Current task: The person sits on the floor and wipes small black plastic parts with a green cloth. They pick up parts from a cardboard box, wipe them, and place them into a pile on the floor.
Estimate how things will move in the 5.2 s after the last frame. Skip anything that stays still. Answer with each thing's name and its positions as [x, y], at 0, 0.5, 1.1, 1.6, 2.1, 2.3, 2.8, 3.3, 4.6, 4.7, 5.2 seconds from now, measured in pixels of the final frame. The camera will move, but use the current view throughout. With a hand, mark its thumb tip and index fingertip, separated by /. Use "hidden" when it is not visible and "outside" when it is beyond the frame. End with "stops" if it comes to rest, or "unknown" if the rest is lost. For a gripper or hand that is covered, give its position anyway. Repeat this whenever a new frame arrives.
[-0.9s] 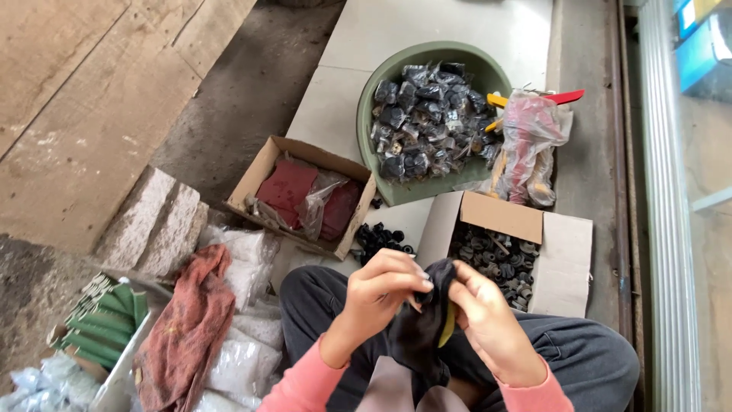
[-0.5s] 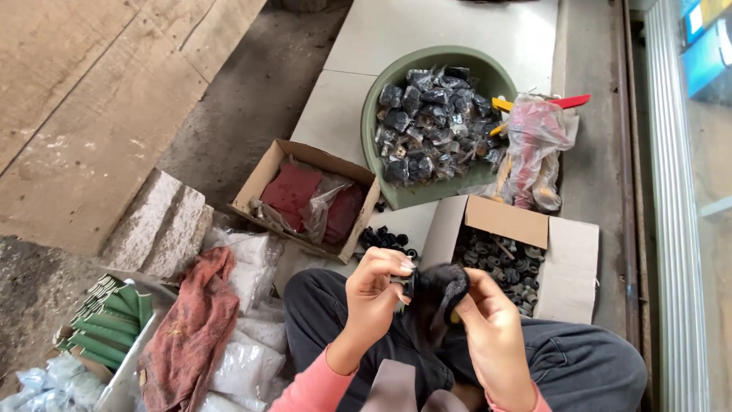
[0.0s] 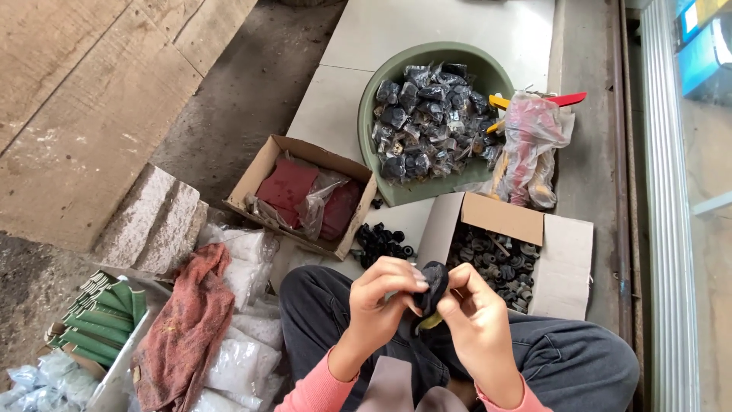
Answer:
dark cloth with green patch: [431, 298] [431, 295] [440, 290] [442, 286] [444, 297] [446, 304] [450, 296] [439, 304] [432, 298] [437, 293] [446, 314]
small black plastic part: [416, 295] [413, 294] hidden hidden [417, 290] [422, 292] [434, 297] [421, 297] [413, 293] [416, 301] [442, 288]
left hand: [424, 291]/[423, 288] [415, 289]/[420, 282] [425, 291]/[437, 283] [419, 280]/[418, 284] [428, 301]/[438, 276] [432, 309]/[433, 284] [445, 306]/[434, 285] [429, 303]/[415, 291] [436, 306]/[427, 279] [442, 307]/[433, 281] [435, 278]/[435, 291]
right hand: [441, 293]/[440, 294] [433, 301]/[433, 290] [446, 293]/[445, 289] [469, 287]/[468, 267] [458, 295]/[455, 298] [465, 294]/[460, 302] [460, 293]/[457, 299] [451, 303]/[445, 288] [447, 300]/[446, 294] [451, 296]/[452, 295] [462, 309]/[451, 279]

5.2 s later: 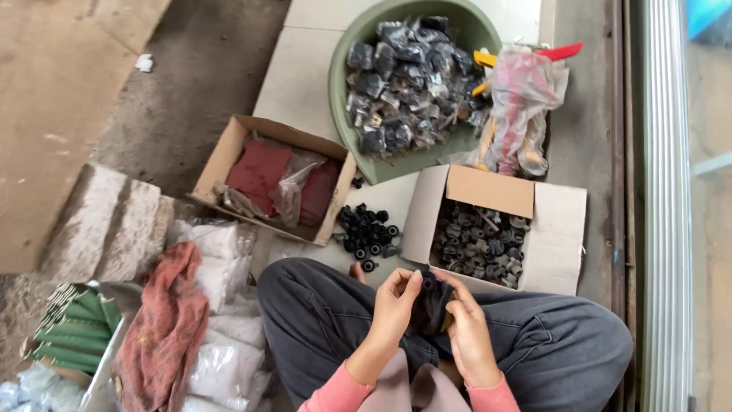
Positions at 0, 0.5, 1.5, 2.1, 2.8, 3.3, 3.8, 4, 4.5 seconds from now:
dark cloth with green patch: [432, 307] [401, 285] [394, 254] [398, 270] [403, 291] [430, 258] [415, 293] [421, 279] [425, 282]
small black plastic part: [427, 282] [368, 260] [369, 260] [369, 260] hidden hidden hidden hidden hidden
dusty grey-black plastic part: hidden hidden hidden [446, 224] [384, 260] [396, 274] [408, 293] [400, 281] [399, 279]
left hand: [418, 273]/[419, 286] [379, 253]/[390, 259] [449, 228]/[452, 221] [446, 229]/[438, 220] [384, 265]/[377, 262] [394, 281]/[394, 276] [408, 292]/[405, 285] [399, 288]/[399, 284] [395, 285]/[402, 279]
right hand: [448, 304]/[436, 272] [411, 268]/[399, 248] [470, 233]/[467, 229] [468, 239]/[465, 232] [406, 264]/[409, 270] [436, 282]/[438, 268] [429, 282]/[428, 288] [419, 294]/[419, 276] [445, 282]/[439, 272]

